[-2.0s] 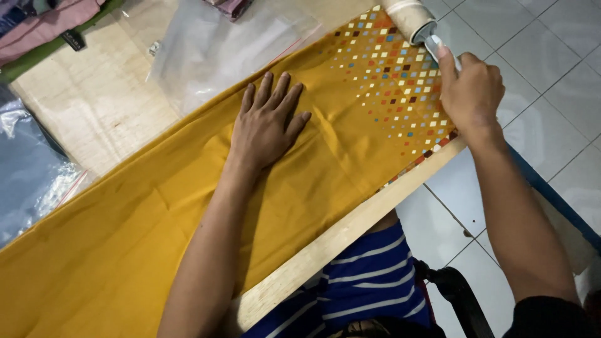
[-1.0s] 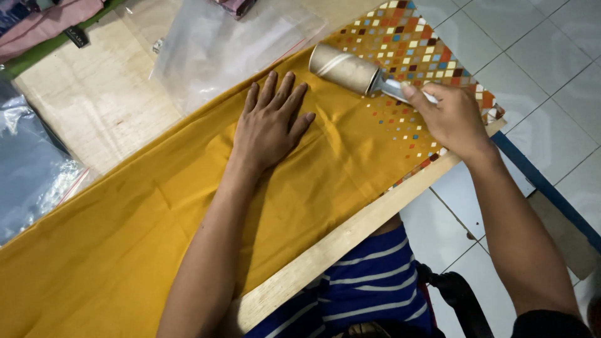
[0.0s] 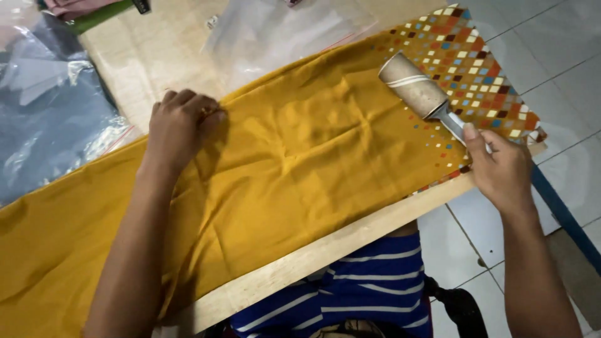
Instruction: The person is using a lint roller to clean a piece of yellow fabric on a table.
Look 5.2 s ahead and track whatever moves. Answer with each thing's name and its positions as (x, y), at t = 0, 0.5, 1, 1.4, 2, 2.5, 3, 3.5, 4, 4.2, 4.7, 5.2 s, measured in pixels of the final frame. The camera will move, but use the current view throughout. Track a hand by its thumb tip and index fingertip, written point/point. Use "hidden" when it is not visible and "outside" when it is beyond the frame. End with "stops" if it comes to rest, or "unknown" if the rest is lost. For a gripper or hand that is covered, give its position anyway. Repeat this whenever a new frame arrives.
lint roller: (427, 100) (454, 121) (436, 156) (436, 131) (475, 144) (494, 140) (507, 126) (528, 75) (521, 100) (518, 96) (510, 92) (489, 77)
yellow fabric with diamond-patterned end: (252, 183) (249, 181) (262, 161) stops
left hand: (220, 114)/(216, 109) (238, 106)/(238, 91) (369, 112)/(375, 90) (368, 112)/(378, 86) (369, 111)/(379, 86) (369, 109)/(379, 84) (368, 110)/(378, 84) (368, 112)/(378, 86) (367, 109)/(372, 90) (392, 78)/(391, 71) (460, 43)/(460, 32) (454, 49)/(448, 25)
right hand: (468, 130)/(469, 158) (512, 141)/(506, 159) (490, 155)/(485, 165) (492, 123)/(494, 152) (530, 140)/(523, 156) (548, 145)/(537, 161) (566, 121)/(552, 152) (577, 110)/(565, 150) (577, 132)/(549, 162) (579, 137)/(547, 166) (529, 146)/(529, 170) (503, 131)/(502, 147)

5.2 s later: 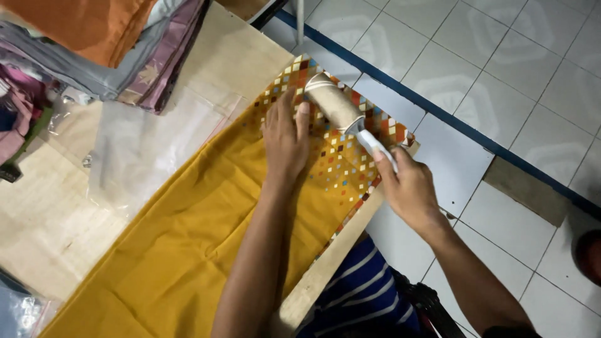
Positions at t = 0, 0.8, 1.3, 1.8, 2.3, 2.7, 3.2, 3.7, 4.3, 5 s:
lint roller: (346, 116) (359, 139) (383, 160) (382, 170) (376, 182) (421, 162) (422, 142) (433, 132) (417, 61) (444, 58)
left hand: (306, 107)/(294, 88) (313, 106)/(304, 94) (317, 114)/(311, 96) (318, 115)/(314, 96) (316, 112)/(305, 92) (374, 231)/(363, 183) (387, 255)/(375, 202) (386, 256)/(376, 205) (387, 253)/(379, 202) (386, 246)/(378, 203)
right hand: (374, 157)/(384, 165) (391, 178)/(402, 181) (427, 199)/(426, 210) (428, 212)/(432, 225) (426, 227)/(422, 235) (457, 213)/(446, 227) (453, 191)/(442, 204) (463, 183)/(449, 195) (402, 122)/(419, 124) (412, 120)/(431, 115)

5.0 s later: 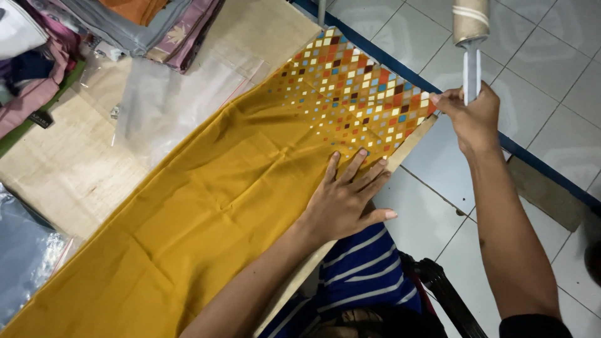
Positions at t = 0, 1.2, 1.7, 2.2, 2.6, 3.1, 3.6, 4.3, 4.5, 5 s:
lint roller: (471, 33) (383, 51) (412, 87) (409, 126) (355, 171) (410, 154) (350, 181) (361, 152) (370, 143) (378, 134)
yellow fabric with diamond-patterned end: (209, 212) (205, 219) (205, 219) (205, 219) (205, 219) (205, 219) (205, 219) (209, 222) (209, 222) (202, 227)
left hand: (395, 216)/(391, 174) (269, 130)/(252, 104) (267, 129)/(249, 102) (339, 259)/(338, 208) (339, 265)/(341, 209) (339, 263)/(338, 210) (281, 206)/(300, 184) (182, 156)/(178, 155) (172, 152)/(170, 155) (312, 243)/(314, 211)
right hand: (432, 97)/(452, 92) (400, 78)/(412, 93) (436, 125)/(449, 140) (437, 166)/(444, 180) (398, 204)/(403, 206) (446, 195)/(455, 209) (392, 224)/(393, 230) (397, 191)/(411, 207) (403, 178)/(414, 201) (412, 168)/(418, 189)

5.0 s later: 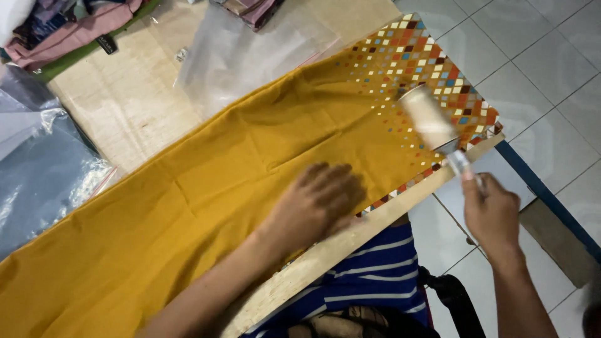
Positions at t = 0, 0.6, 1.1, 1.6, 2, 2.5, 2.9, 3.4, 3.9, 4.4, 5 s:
lint roller: (439, 133) (439, 120) (453, 84) (409, 73) (434, 53) (477, 42) (535, 46) (575, 41) (548, 62) (555, 62) (568, 73)
left hand: (361, 223)/(367, 193) (363, 251)/(370, 204) (362, 253)/(371, 205) (361, 257)/(371, 207) (361, 257)/(372, 207) (364, 255)/(374, 211) (363, 252)/(377, 214) (363, 251)/(374, 214) (364, 250)/(375, 216) (367, 56)/(347, 38) (356, 44)/(361, 22)
right hand: (468, 175)/(467, 198) (464, 163)/(462, 183) (477, 122)/(479, 144) (447, 100)/(443, 111) (470, 83)/(477, 113) (503, 86)/(501, 116) (492, 105)/(513, 113) (517, 103)/(534, 106) (507, 123)/(525, 127) (492, 123)/(513, 126) (494, 126)/(515, 122)

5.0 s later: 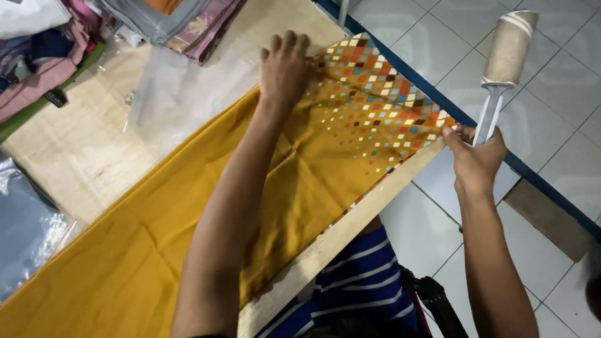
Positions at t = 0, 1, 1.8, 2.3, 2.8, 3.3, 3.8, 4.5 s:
lint roller: (503, 69) (512, 64) (408, 52) (418, 65) (411, 69) (409, 91) (445, 111) (389, 166)
left hand: (305, 62)/(306, 41) (394, 174)/(396, 130) (370, 225)/(376, 184) (367, 223)/(374, 180) (367, 223)/(374, 182) (365, 225)/(372, 183) (362, 224)/(368, 182) (310, 152)/(309, 149)
right hand: (445, 127)/(465, 121) (467, 112)/(473, 111) (433, 97)/(448, 113) (441, 105)/(452, 123) (438, 111)/(453, 127) (445, 131)/(459, 152) (478, 153)/(484, 185) (421, 210)/(429, 227)

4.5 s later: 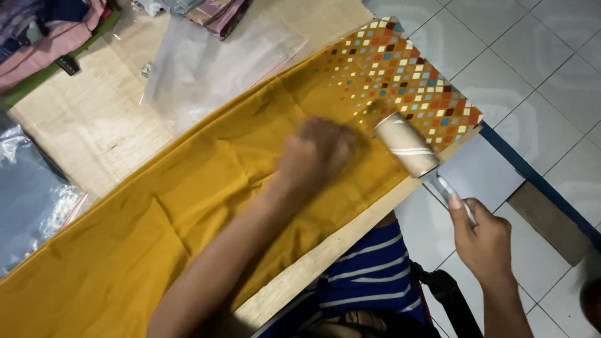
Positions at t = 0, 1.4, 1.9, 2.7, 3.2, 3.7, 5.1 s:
lint roller: (419, 160) (460, 157) (431, 178) (443, 158) (392, 137) (389, 204) (353, 194)
left hand: (350, 139)/(347, 136) (307, 119)/(300, 90) stops
right hand: (452, 206)/(457, 224) (489, 209)/(484, 226) (481, 216)/(473, 245) (487, 195)/(472, 220) (449, 149)/(447, 189) (439, 182)/(464, 204) (406, 196)/(396, 193)

